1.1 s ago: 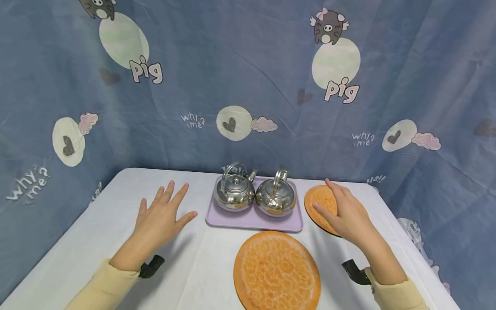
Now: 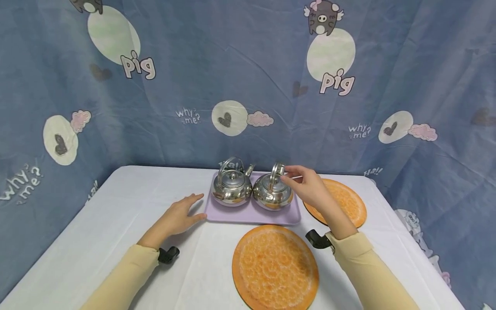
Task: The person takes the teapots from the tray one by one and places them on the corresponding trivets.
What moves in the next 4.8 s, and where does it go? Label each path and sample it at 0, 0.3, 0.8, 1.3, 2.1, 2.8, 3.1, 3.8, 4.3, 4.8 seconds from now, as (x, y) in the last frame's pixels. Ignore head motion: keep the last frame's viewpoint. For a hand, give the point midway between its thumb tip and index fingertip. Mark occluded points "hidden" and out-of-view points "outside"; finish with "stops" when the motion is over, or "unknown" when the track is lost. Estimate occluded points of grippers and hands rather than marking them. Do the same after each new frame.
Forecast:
shiny steel teapot: (272, 191) (272, 191) (272, 191) (273, 191) (275, 188) (292, 180) (303, 180) (325, 185) (335, 190) (339, 192)
right hand: (275, 173) (271, 172) (268, 172) (267, 171) (271, 168) (290, 161) (301, 161) (326, 166) (336, 171) (340, 172)

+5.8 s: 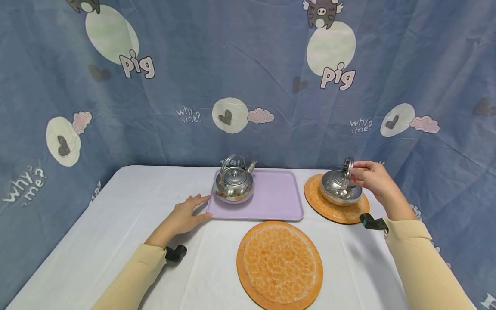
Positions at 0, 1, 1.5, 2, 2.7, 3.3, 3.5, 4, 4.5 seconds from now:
right hand: (342, 167) (327, 153) (311, 149) (294, 146) (264, 150) (242, 155) (236, 157) (224, 162) (219, 162)

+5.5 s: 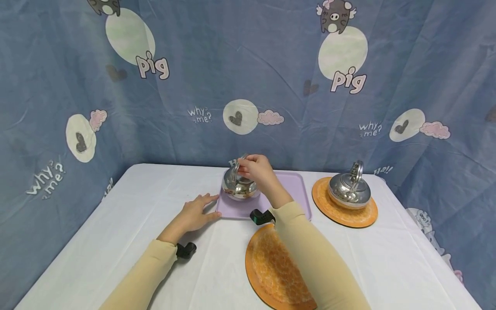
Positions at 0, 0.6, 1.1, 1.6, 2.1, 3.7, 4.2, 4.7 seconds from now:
shiny steel teapot: (241, 182) (247, 183) (255, 186) (263, 189) (271, 195) (286, 228) (289, 241) (292, 248)
right hand: (232, 161) (236, 162) (247, 164) (255, 168) (264, 174) (285, 210) (288, 222) (290, 230)

